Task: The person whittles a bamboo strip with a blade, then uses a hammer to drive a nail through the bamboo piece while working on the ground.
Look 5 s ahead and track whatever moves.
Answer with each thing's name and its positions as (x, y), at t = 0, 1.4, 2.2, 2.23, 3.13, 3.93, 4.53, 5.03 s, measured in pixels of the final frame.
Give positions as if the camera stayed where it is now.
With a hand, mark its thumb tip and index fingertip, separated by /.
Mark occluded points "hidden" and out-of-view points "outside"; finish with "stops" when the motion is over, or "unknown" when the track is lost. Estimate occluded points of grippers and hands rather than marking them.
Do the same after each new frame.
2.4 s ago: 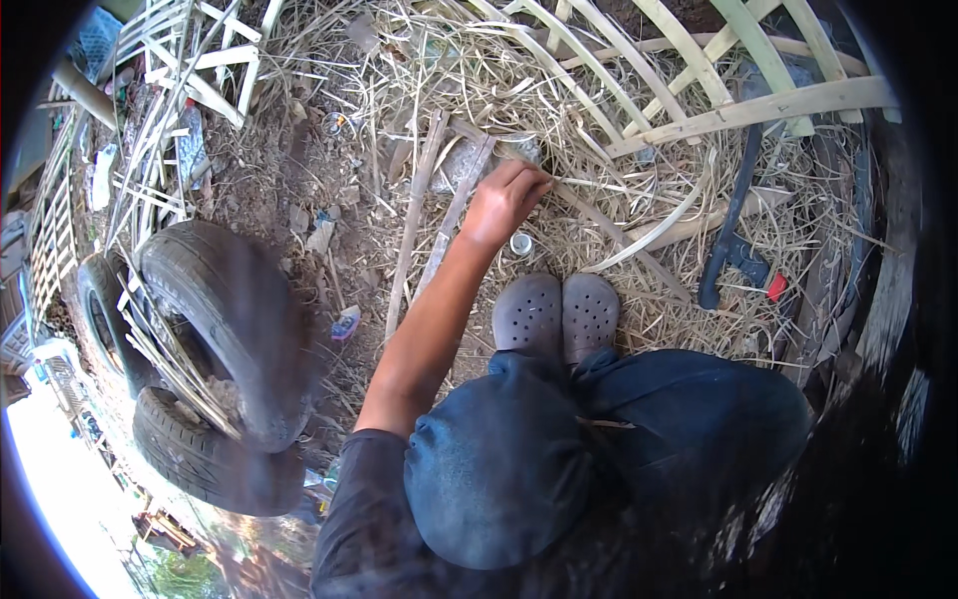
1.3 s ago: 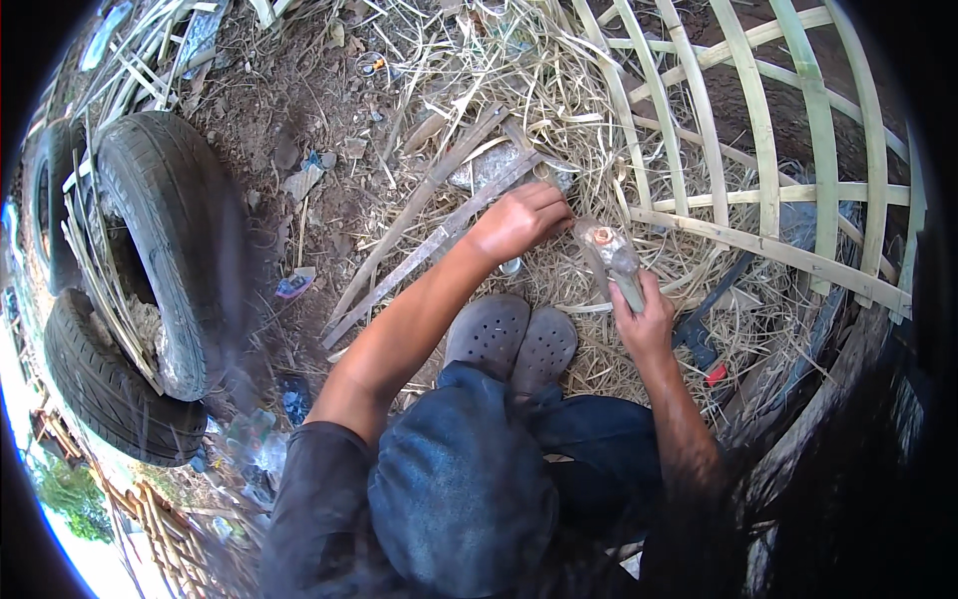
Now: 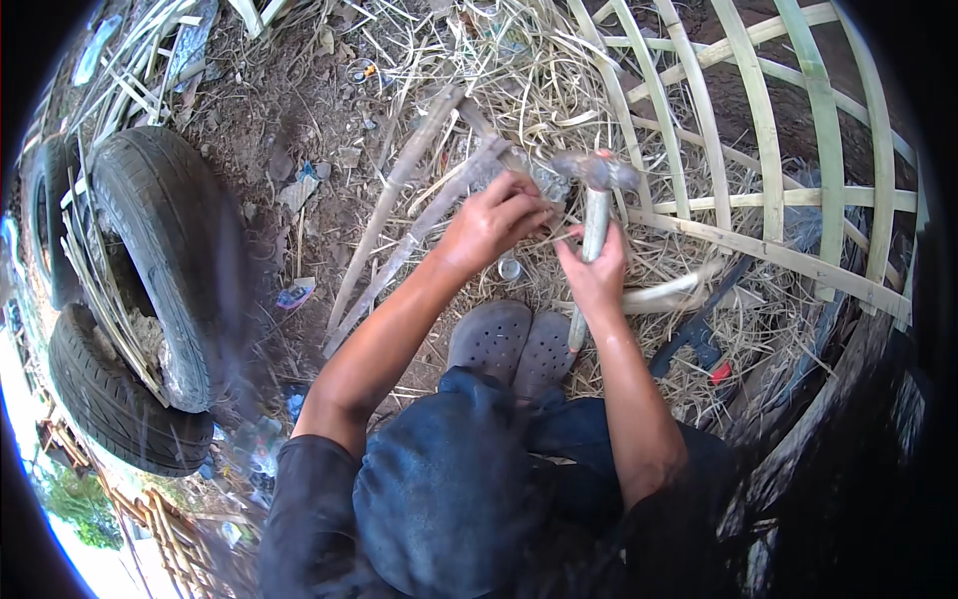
hammer with pale handle: (596, 217) (593, 272) (590, 249) (588, 246) (545, 199) stops
pale bamboo strip: hidden hidden hidden hidden hidden (370, 282) (353, 298) (323, 333)
weathered bamboo slat frame: (439, 207) (427, 214) (428, 207) (430, 206) (384, 188) stops
left hand: (546, 218)/(541, 207) (534, 209)/(524, 204) (533, 211)/(527, 200) (534, 212)/(529, 200) (482, 174)/(471, 165) (456, 188)/(440, 186) (473, 175)/(461, 174) (484, 171)/(467, 172)
right hand: (558, 242)/(581, 231) (573, 282)/(593, 265) (572, 266)/(592, 252) (573, 261)/(594, 246) (535, 229)/(551, 216) stops

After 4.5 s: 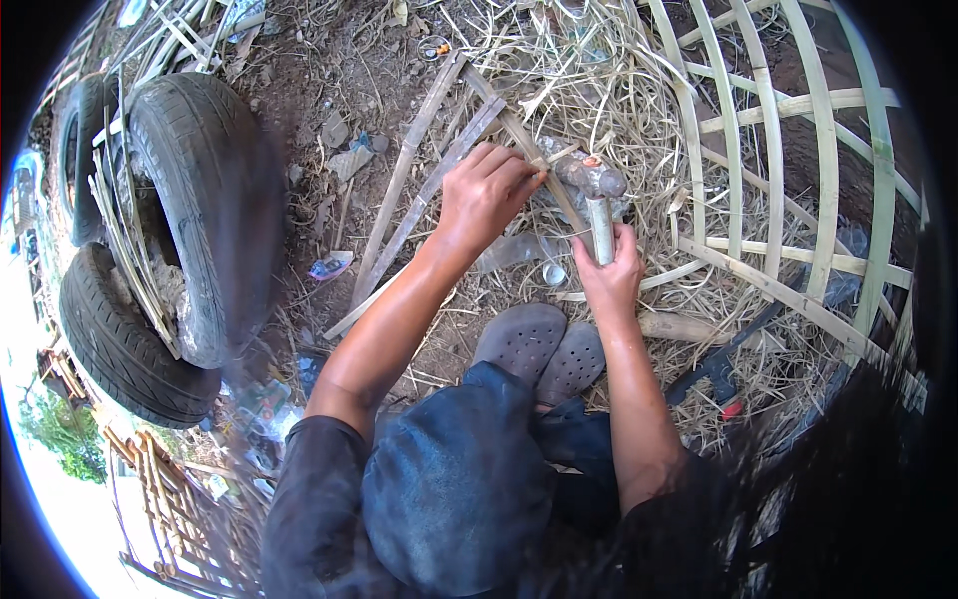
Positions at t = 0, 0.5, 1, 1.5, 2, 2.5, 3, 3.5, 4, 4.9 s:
hammer with pale handle: (599, 207) (602, 212) (609, 239) (591, 226) (586, 226) (586, 226) (590, 233) (625, 242) (585, 223) (622, 248)
pale bamboo strip: (397, 279) (359, 310) (353, 314) (346, 319) (344, 319) (344, 319) (345, 318) (348, 316) (346, 320) (393, 285)
left hand: (538, 175)/(527, 171) (549, 172)/(533, 170) (543, 178)/(535, 172) (531, 178)/(534, 170) (534, 180)/(535, 172) (541, 177)/(533, 170) (543, 178)/(536, 169) (548, 178)/(538, 167) (541, 174)/(536, 164) (548, 195)/(544, 154)
right hand: (579, 240)/(604, 229) (584, 240)/(608, 230) (592, 257)/(617, 241) (583, 256)/(607, 236) (580, 260)/(606, 237) (578, 259)/(603, 234) (580, 261)/(602, 235) (607, 266)/(628, 246) (576, 255)/(599, 228) (605, 280)/(631, 257)

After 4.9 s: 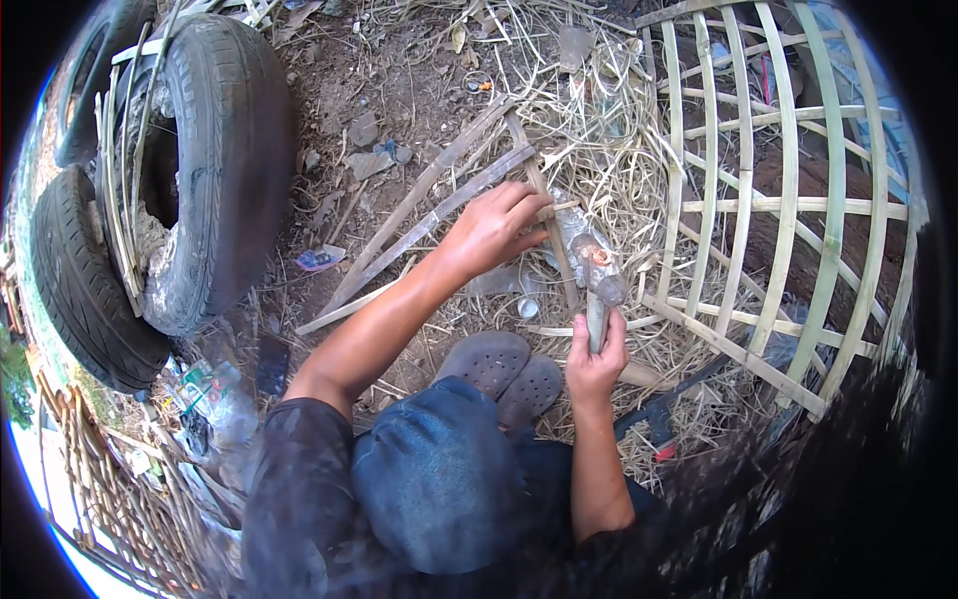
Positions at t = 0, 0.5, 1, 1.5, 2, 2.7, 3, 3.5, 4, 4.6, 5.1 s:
hammer with pale handle: (597, 294) (571, 293) (575, 271) (588, 263) (589, 260) (586, 257) (589, 262) (572, 246) (560, 249) (545, 271) (550, 288)
pale bamboo strip: (389, 289) (418, 276) (418, 274) (405, 269) stops
left hand: (544, 237)/(551, 203) (512, 236)/(477, 237) (515, 232)/(475, 254) (515, 226)/(476, 247) (515, 222)/(476, 245) (512, 220)/(475, 245) (515, 218)/(476, 245) (517, 217)/(474, 244) (519, 217)/(481, 241) (509, 222)/(484, 240) (513, 223)/(478, 243)
right hand: (578, 318)/(603, 302) (556, 321)/(579, 304) (561, 298)/(581, 285) (565, 288)/(587, 282) (573, 283)/(591, 276) (566, 281)/(586, 274) (572, 283)/(589, 274) (564, 276)/(586, 260) (563, 282)/(583, 259) (550, 296)/(567, 265) (548, 307)/(570, 279)

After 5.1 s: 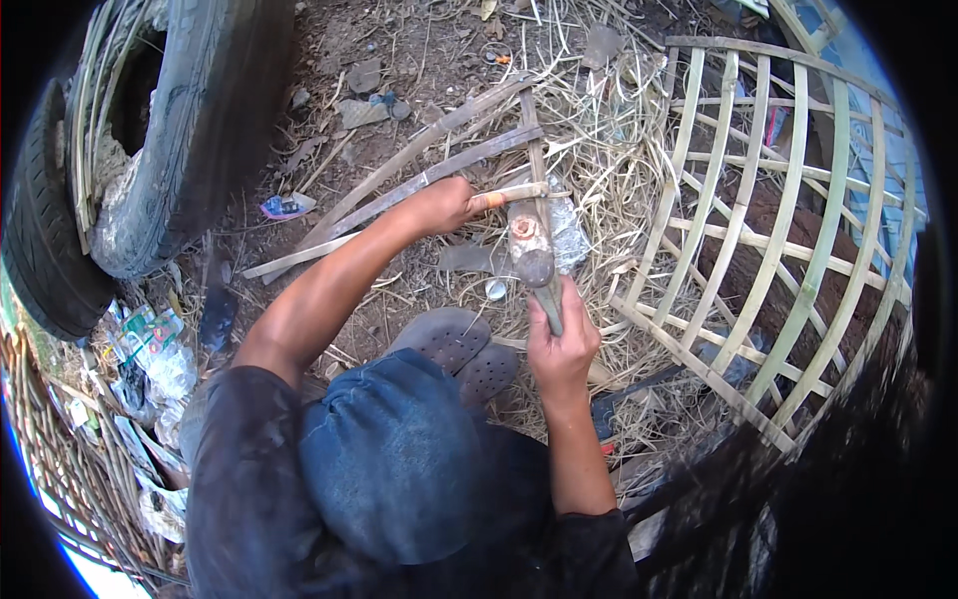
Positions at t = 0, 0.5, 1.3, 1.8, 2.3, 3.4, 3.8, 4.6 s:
hammer with pale handle: (539, 277) (544, 261) (547, 256) (547, 263) (550, 233) (573, 267) (600, 272) (583, 253)
right hand: (533, 295)/(562, 271) (537, 281)/(566, 256) (544, 277)/(572, 254) (540, 285)/(569, 260) (552, 269)/(576, 244) (555, 291)/(585, 266) (571, 288)/(593, 269) (564, 279)/(587, 256)

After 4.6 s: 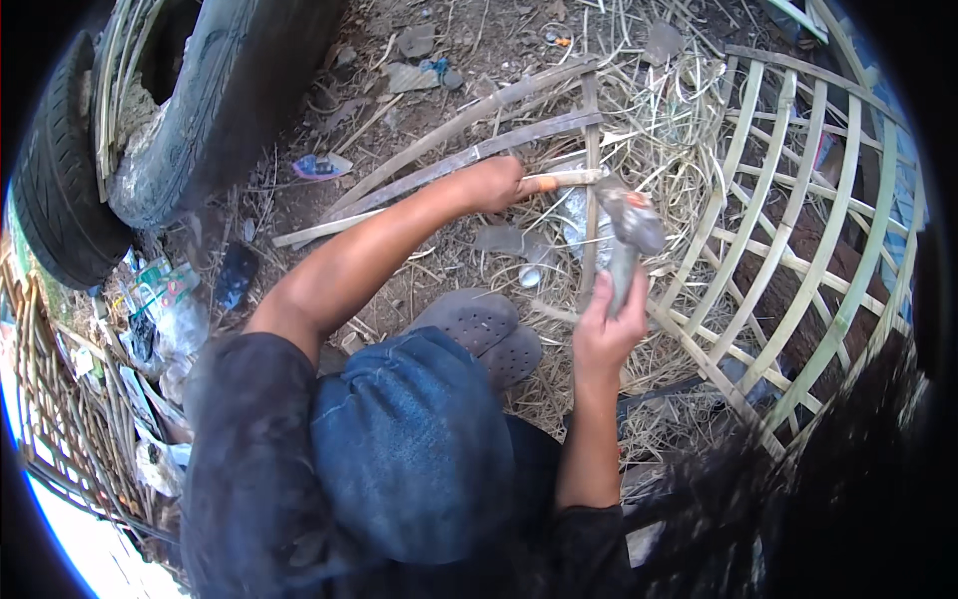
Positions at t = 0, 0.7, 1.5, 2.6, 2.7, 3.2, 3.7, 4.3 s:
hammer with pale handle: (626, 249) (626, 290) (633, 265) (597, 246) (595, 273) (575, 269) (602, 230) (579, 266)
left hand: (557, 187)/(504, 196) (553, 184)/(498, 198) (553, 182)/(500, 195) (560, 182)/(508, 196) (561, 187)/(509, 200) (547, 189)/(500, 200) (552, 191)/(502, 199) (537, 204)/(501, 198)
right hand: (603, 273)/(629, 252) (600, 310)/(639, 285) (606, 275)/(643, 256) (595, 270)/(618, 247) (592, 291)/(616, 266) (585, 285)/(607, 253) (604, 264)/(623, 235) (585, 287)/(605, 255)

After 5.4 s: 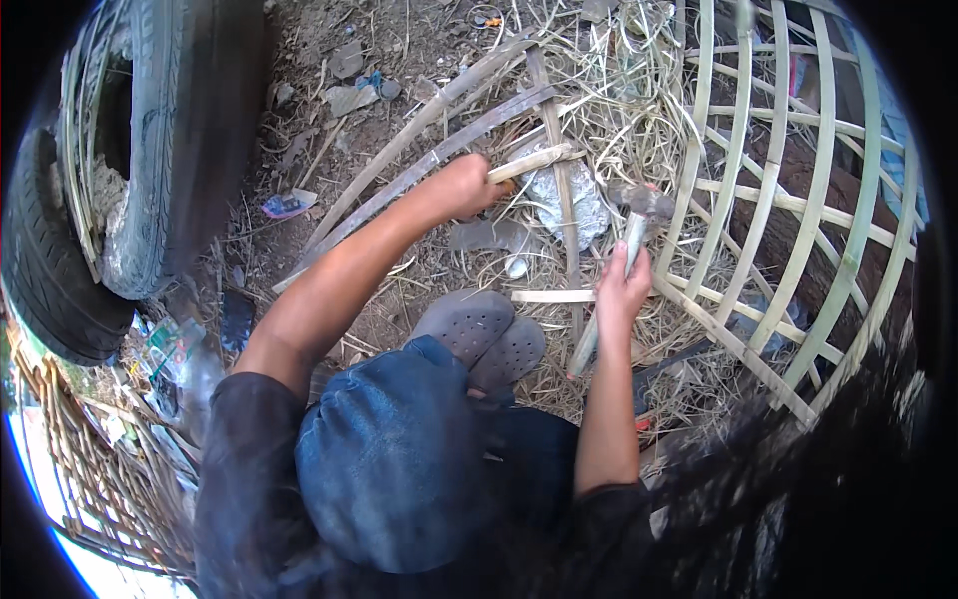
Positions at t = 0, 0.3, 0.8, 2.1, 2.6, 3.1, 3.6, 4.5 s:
right hand: (618, 246)/(616, 246) (605, 228)/(636, 215) (550, 170)/(568, 157) (552, 170)/(575, 171) (563, 155)/(542, 173) (562, 151)/(538, 165) (566, 144)/(560, 161) (565, 140)/(553, 163)

